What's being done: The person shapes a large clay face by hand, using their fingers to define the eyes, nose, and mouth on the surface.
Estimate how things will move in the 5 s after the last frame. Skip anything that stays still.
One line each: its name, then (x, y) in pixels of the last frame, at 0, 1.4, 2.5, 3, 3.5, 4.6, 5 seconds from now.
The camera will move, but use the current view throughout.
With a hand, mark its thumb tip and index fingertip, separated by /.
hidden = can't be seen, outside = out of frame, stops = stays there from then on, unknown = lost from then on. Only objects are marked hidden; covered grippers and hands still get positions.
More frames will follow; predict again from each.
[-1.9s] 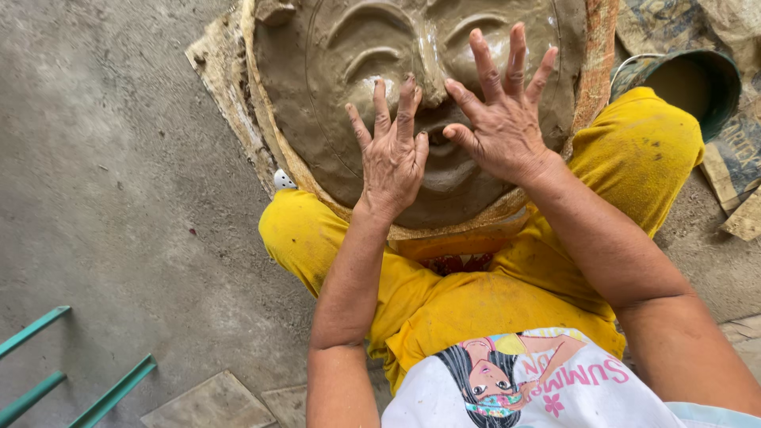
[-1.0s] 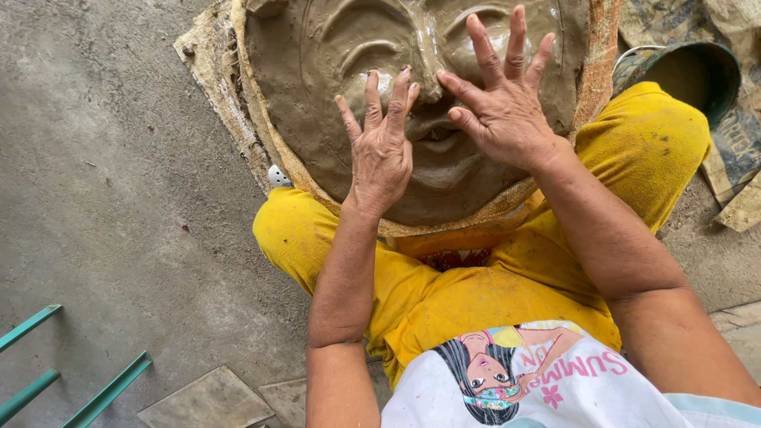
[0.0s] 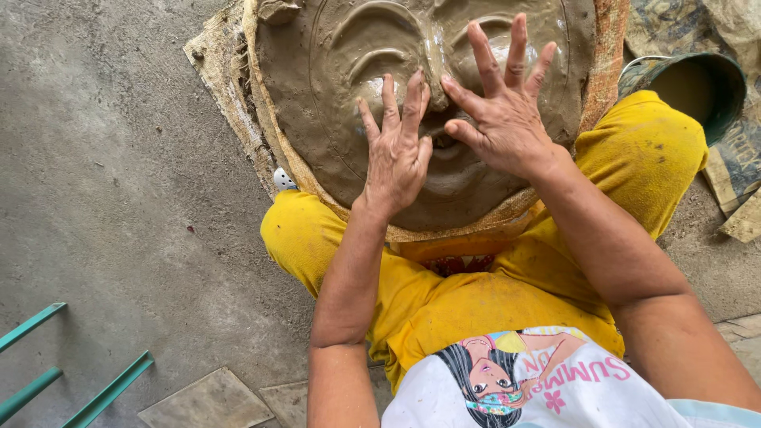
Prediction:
left hand: (427, 139)/(414, 74) (438, 138)/(424, 80) (412, 130)/(383, 80) (417, 114)/(415, 65) (420, 115)/(406, 59) (385, 118)/(351, 64) (404, 113)/(357, 67)
right hand: (447, 128)/(449, 88) (441, 136)/(441, 84) (445, 135)/(436, 95) (454, 95)/(438, 76) (449, 103)/(447, 71) (439, 137)/(442, 118) (457, 99)/(460, 106)

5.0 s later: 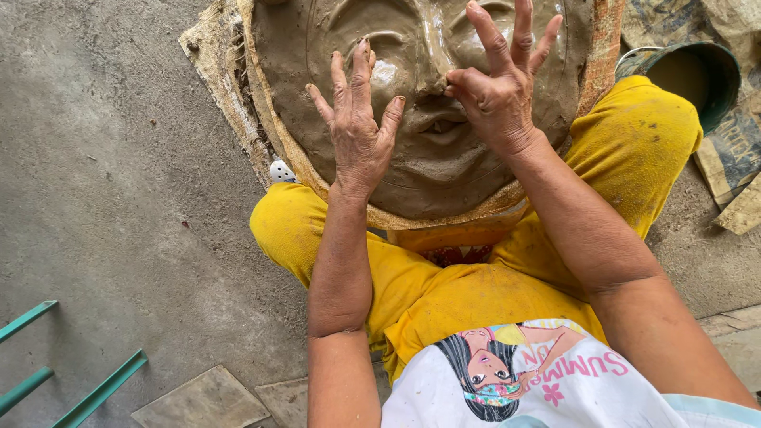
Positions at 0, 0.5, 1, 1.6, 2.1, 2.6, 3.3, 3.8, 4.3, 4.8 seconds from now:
left hand: (404, 99)/(357, 50) (405, 101)/(367, 51) (402, 101)/(370, 55) (408, 95)/(379, 48) (410, 99)/(383, 53) (409, 104)/(382, 57) (410, 105)/(386, 59) (401, 102)/(381, 60) (411, 104)/(393, 61) (427, 105)/(424, 67)
right hand: (457, 86)/(461, 93) (467, 84)/(473, 100) (463, 98)/(455, 96) (458, 147)/(445, 108) (466, 120)/(445, 90) (462, 104)/(451, 90) (433, 144)/(429, 107) (429, 121)/(426, 99) (459, 140)/(452, 141) (454, 97)/(449, 74)

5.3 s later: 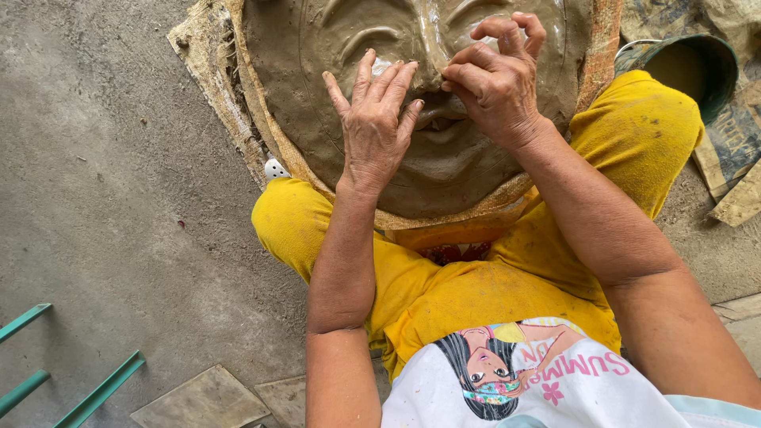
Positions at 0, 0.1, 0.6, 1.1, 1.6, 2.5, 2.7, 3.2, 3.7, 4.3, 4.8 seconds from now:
right hand: (453, 82)/(452, 75) (455, 83)/(455, 76) (459, 91)/(464, 79) (477, 96)/(457, 87) (474, 92)/(460, 85) (486, 104)/(465, 83) (486, 104)/(468, 90) (466, 77)/(463, 71) (469, 74)/(461, 68) (463, 83)/(467, 74) (464, 77)/(475, 83)

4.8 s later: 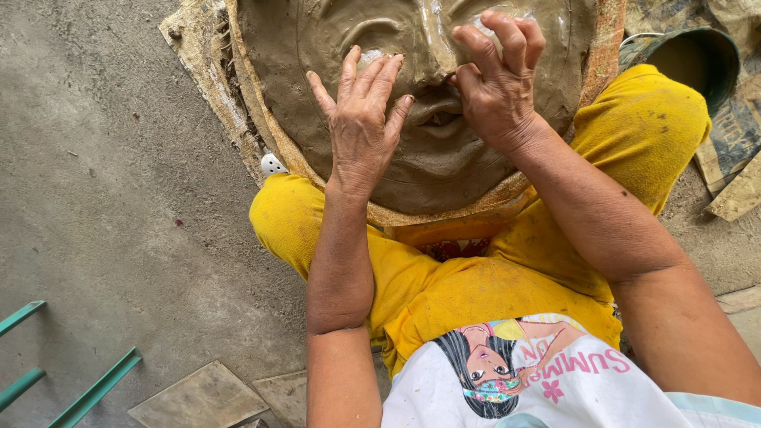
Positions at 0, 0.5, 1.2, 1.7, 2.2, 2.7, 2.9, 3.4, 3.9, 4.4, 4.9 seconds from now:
right hand: (465, 72)/(475, 78) (472, 71)/(476, 71) (496, 87)/(468, 84) (488, 92)/(467, 92) (478, 87)/(464, 95) (493, 88)/(472, 93) (494, 85)/(471, 83) (487, 88)/(469, 84) (483, 92)/(463, 85) (448, 128)/(446, 79) (425, 136)/(436, 85)

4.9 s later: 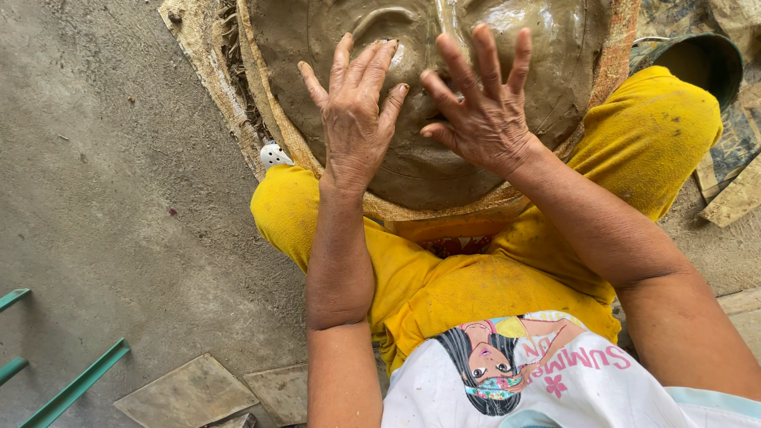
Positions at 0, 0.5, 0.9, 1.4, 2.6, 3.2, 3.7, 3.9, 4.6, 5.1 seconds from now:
right hand: (428, 129)/(441, 78) (449, 91)/(445, 83) (450, 74)/(456, 77) (456, 70)/(452, 75) (441, 113)/(445, 99) (441, 135)/(447, 87) (427, 117)/(449, 76) (417, 125)/(451, 76) (461, 100)/(458, 83) (465, 71)/(462, 53)

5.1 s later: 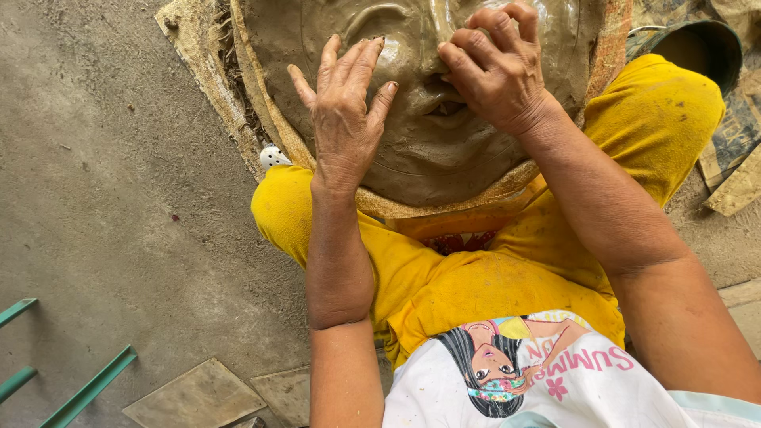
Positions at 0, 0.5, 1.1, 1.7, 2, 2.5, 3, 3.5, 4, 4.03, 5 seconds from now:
left hand: (396, 87)/(380, 43) (415, 85)/(407, 43) (418, 95)/(409, 47) (417, 95)/(408, 49) (417, 96)/(408, 48) (417, 95)/(406, 47) (415, 89)/(395, 32) (413, 109)/(400, 37) (389, 81)/(379, 33) (383, 79)/(360, 32) (415, 104)/(401, 30)
right hand: (456, 69)/(451, 51) (454, 66)/(450, 51) (449, 79)/(446, 52) (445, 74)/(448, 61) (433, 52)/(444, 55) (433, 67)/(442, 38) (444, 42)/outside (475, 83)/(456, 55) (437, 97)/(443, 66) (436, 95)/(445, 63) (458, 98)/(459, 67)

